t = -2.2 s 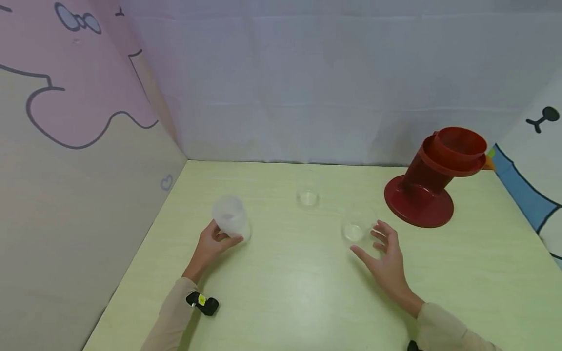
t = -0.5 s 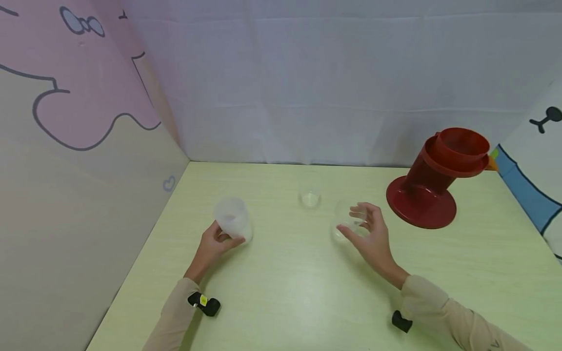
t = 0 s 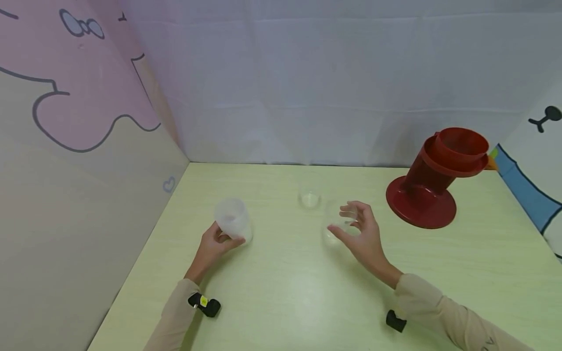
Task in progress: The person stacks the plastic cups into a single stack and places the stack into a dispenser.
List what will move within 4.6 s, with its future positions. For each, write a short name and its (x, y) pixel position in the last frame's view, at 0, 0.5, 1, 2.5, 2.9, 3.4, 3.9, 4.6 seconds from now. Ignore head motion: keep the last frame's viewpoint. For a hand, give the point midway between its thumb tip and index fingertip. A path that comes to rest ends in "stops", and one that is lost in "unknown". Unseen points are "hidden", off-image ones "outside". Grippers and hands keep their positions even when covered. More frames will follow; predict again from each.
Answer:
clear plastic cup: (338, 221) (334, 219) (327, 217) (304, 206) (294, 205) (285, 201) (278, 197) (267, 192)
right hand: (338, 215) (333, 213) (328, 211) (303, 201) (293, 200) (283, 197) (275, 193) (264, 189)

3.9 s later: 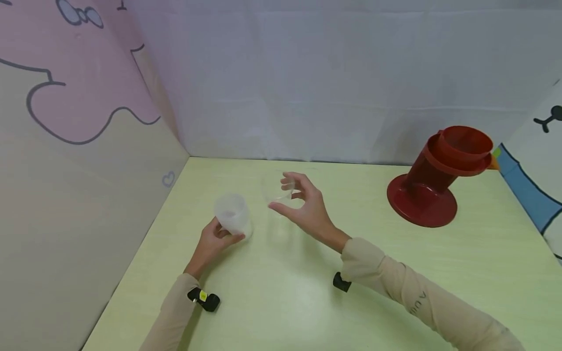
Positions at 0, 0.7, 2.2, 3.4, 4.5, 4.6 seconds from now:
clear plastic cup: (278, 194) (268, 189) (245, 183) (228, 188) (228, 196) (228, 197)
right hand: (276, 190) (265, 186) (243, 180) (226, 182) (225, 192) (225, 192)

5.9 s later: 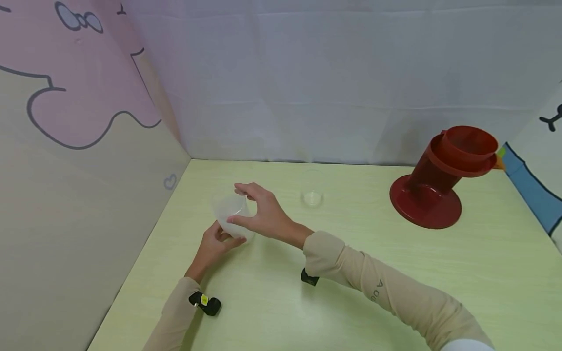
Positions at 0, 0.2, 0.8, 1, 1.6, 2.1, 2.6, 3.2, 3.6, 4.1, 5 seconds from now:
right hand: (229, 203) (230, 204) (231, 206) (232, 206) (240, 210) (248, 213) (261, 217) (279, 215) (293, 213) (302, 210) (313, 197)

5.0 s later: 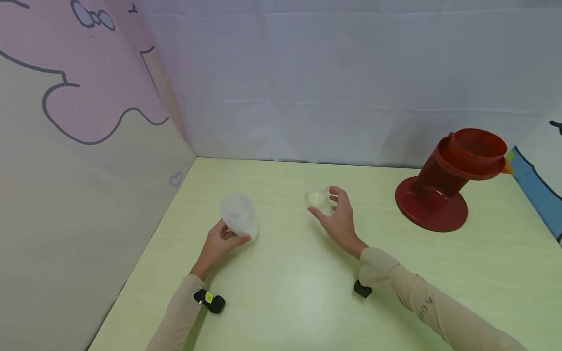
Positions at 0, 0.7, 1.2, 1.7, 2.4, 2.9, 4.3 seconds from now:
clear plastic cup: (318, 191) (318, 189) (317, 186) (319, 188) (318, 191) (313, 193) (290, 185)
right hand: (318, 197) (318, 186) (316, 182) (316, 183) (315, 185) (311, 187) (291, 180)

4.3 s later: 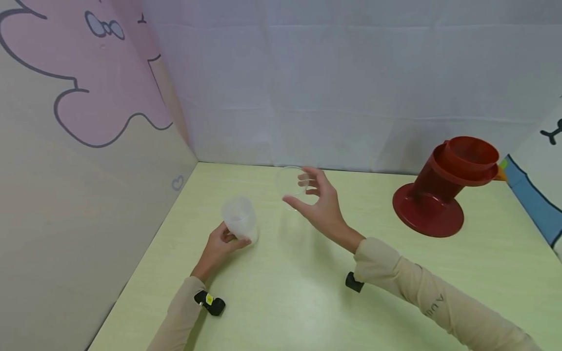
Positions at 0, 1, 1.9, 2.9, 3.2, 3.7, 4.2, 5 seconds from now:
clear plastic cup: (292, 188) (276, 186) (264, 183) (237, 188) (235, 199) (237, 210) (238, 213) hidden
right hand: (292, 183) (275, 182) (265, 177) (235, 184) (233, 195) (238, 205) (241, 209) (254, 209)

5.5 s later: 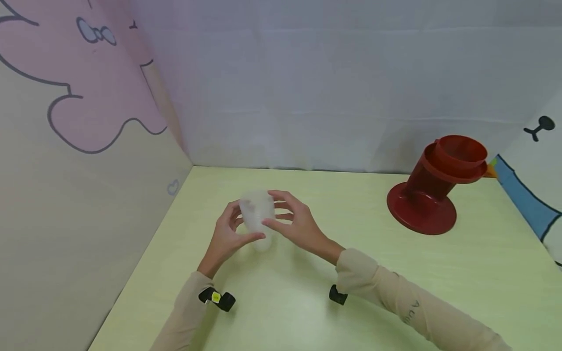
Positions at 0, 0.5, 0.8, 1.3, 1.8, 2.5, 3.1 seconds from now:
stack of translucent plastic cups: (258, 214) (270, 208) (280, 206) (296, 199) (306, 195) (320, 191) (334, 184)
left hand: (255, 218) (267, 212) (276, 210) (291, 204) (301, 200) (315, 195) (328, 189)
right hand: (263, 207) (277, 202) (287, 199) (304, 194) (315, 189) (330, 186) (347, 179)

